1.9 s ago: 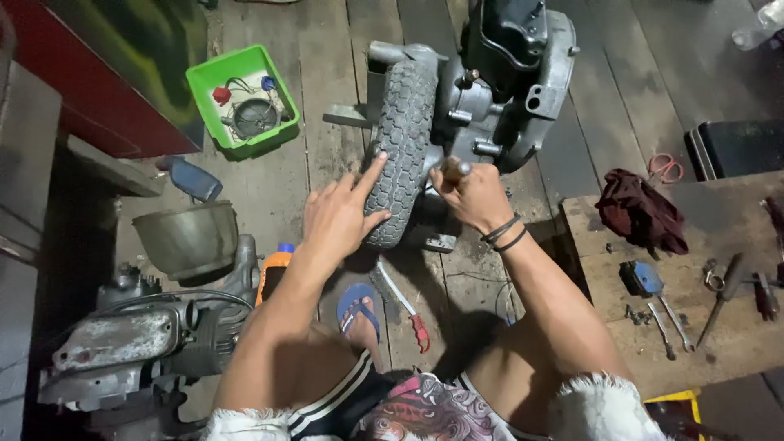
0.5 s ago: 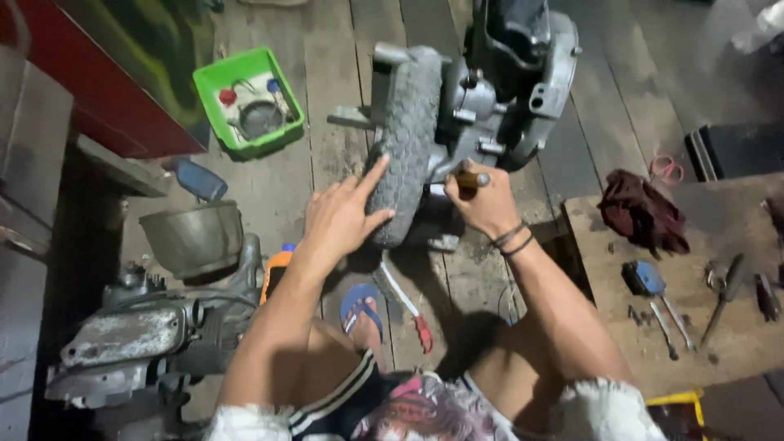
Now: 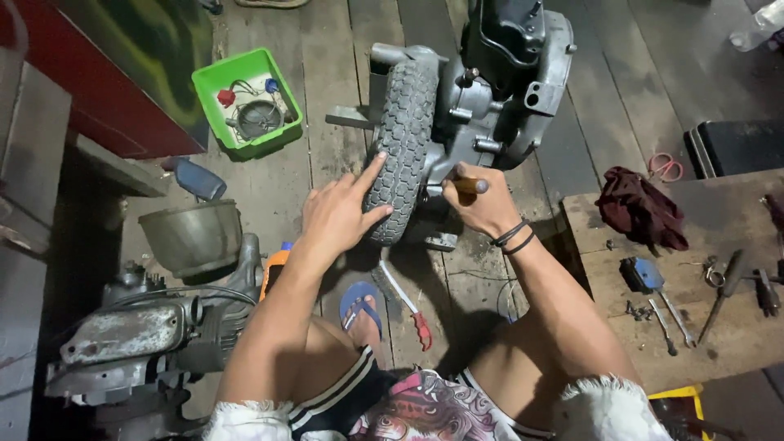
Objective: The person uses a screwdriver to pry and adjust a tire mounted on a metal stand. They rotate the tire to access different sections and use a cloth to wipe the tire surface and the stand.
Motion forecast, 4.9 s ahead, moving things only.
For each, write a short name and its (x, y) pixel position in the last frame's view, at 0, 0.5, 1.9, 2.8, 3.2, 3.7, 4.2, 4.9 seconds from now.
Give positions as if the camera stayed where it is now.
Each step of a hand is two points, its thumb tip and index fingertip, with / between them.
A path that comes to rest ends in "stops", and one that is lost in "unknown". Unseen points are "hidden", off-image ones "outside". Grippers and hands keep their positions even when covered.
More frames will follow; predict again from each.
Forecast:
screwdriver with amber handle: (462, 185) (455, 189) (458, 176) (460, 184) (463, 187) (451, 192) (461, 179) (440, 183)
right hand: (446, 184)/(458, 191) (442, 189)/(456, 192) (443, 177)/(452, 181) (446, 185)/(458, 191) (451, 187)/(461, 192) (441, 189)/(454, 197) (449, 179)/(461, 187) (427, 185)/(442, 188)

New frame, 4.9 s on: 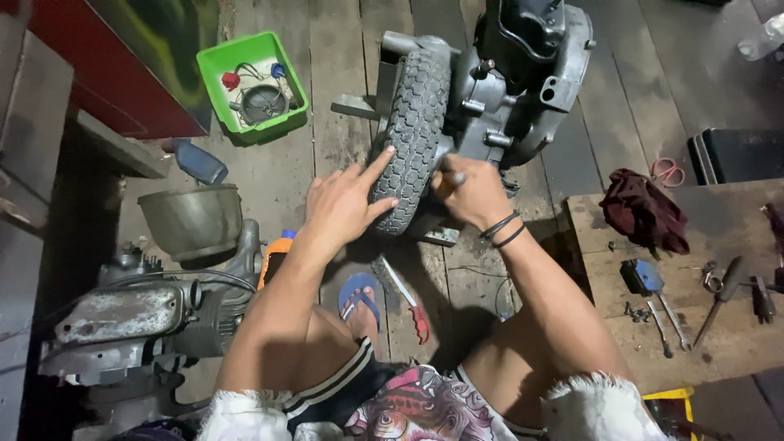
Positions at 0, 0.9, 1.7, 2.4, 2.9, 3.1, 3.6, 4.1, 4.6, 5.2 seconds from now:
screwdriver with amber handle: (450, 178) (462, 183) (467, 183) (469, 183) (448, 191) (451, 184) (452, 177) (451, 160) stops
right hand: (436, 179)/(451, 183) (450, 181)/(463, 189) (450, 183)/(464, 188) (455, 181)/(465, 187) (435, 188)/(452, 191) (439, 180)/(451, 176) (440, 173)/(455, 183) (445, 164)/(455, 169) stops

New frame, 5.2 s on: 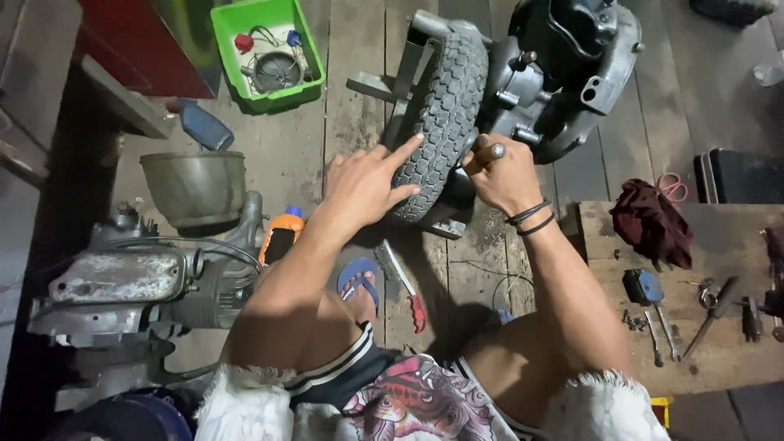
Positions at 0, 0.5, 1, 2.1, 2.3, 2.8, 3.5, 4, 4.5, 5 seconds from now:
screwdriver with amber handle: (484, 154) (477, 169) (463, 184) (471, 261) (450, 259) (453, 272) (447, 268) (468, 267) (475, 285) (453, 261)
left hand: (414, 189)/(417, 140) (415, 186)/(417, 138) (411, 188)/(415, 135) (449, 176)/(447, 108) (461, 184)/(460, 123) (453, 184)/(453, 125) (451, 186)/(452, 128) (454, 186)/(455, 127) (448, 182)/(447, 120) (443, 186)/(441, 124)
right hand: (472, 157)/(483, 165) (463, 171)/(476, 179) (462, 202)/(468, 184) (464, 258)/(469, 250) (447, 260)/(451, 255) (445, 272)/(454, 270) (441, 271)/(447, 267) (470, 255)/(464, 255) (470, 278)/(473, 280) (446, 256)/(441, 261)

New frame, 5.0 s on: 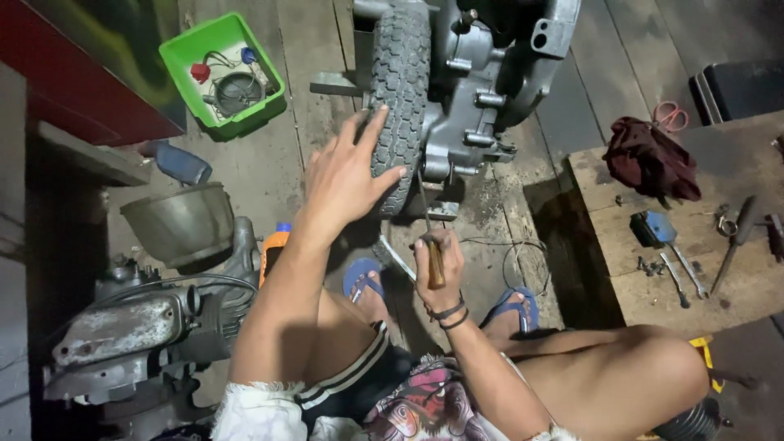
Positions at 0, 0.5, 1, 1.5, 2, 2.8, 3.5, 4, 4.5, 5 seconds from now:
screwdriver with amber handle: (432, 243) (433, 237) (426, 235) (410, 238) (419, 243) stops
left hand: (400, 170)/(383, 108) (400, 174)/(386, 110) (400, 175)/(386, 114) (397, 177)/(384, 120) (395, 177)/(380, 116) (392, 182)/(379, 122) stops
right hand: (424, 239)/(421, 245) (427, 231)/(428, 234) (418, 231)/(418, 232) (401, 252)/(403, 230) (426, 247)/(428, 222) (418, 245)/(409, 248) (418, 248)/(424, 230) (422, 254)/(426, 237) (407, 259)/(404, 261) (412, 258)/(417, 242)

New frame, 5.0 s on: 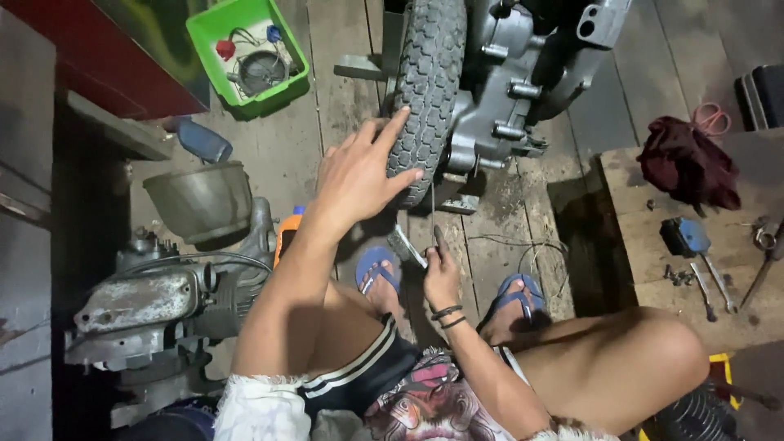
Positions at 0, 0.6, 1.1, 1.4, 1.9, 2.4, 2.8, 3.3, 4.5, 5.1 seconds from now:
screwdriver with amber handle: (434, 239) (443, 249) (446, 230) (450, 234) (454, 231) (449, 248) (453, 234) (452, 224) (477, 258) (438, 244)
left hand: (413, 174)/(404, 109) (410, 172)/(400, 108) (412, 171)/(400, 108) (411, 173)/(401, 110) (408, 172)/(398, 108) (410, 175)/(399, 108) (411, 173)/(398, 106) (411, 172)/(398, 106) (438, 124)/(403, 50) (435, 123)/(406, 56)
right hand: (429, 250)/(435, 234) (449, 259)/(438, 255) (447, 237)/(457, 222) (451, 247)/(447, 238) (453, 243)/(449, 234) (452, 263)/(456, 243) (457, 245)/(462, 227) (455, 234)/(459, 215) (480, 271)/(476, 266) (443, 256)/(446, 255)

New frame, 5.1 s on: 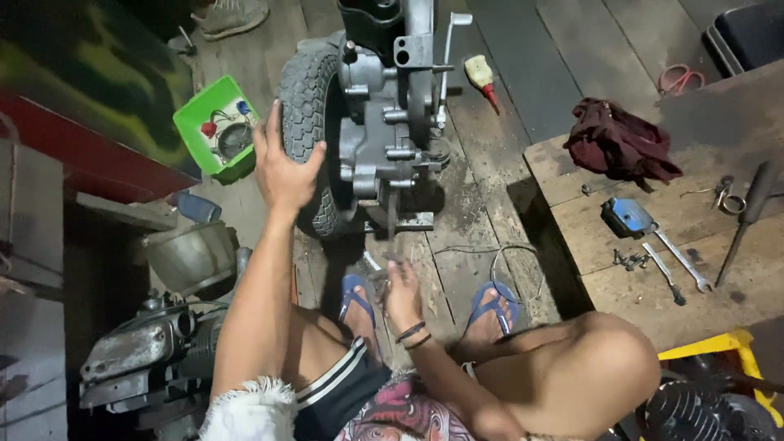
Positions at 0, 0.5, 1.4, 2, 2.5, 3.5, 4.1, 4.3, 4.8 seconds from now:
screwdriver with amber handle: (391, 251) (406, 257) (395, 257) (421, 241) (428, 236) (398, 138) (376, 148) (374, 149) (374, 159)
left hand: (328, 147)/(278, 101) (320, 153)/(273, 110) (329, 149)/(280, 106) (333, 118)/(289, 76) (329, 106)/(295, 69) (318, 178)/(284, 127) (332, 196)/(297, 131) stops
right hand: (392, 261)/(405, 261) (409, 261)/(401, 264) (396, 264)/(407, 258) (417, 259)/(427, 243) (423, 254)/(435, 235) (379, 152)/(390, 158) (362, 156)/(373, 155) (362, 161)/(376, 157) (371, 165)/(373, 163)

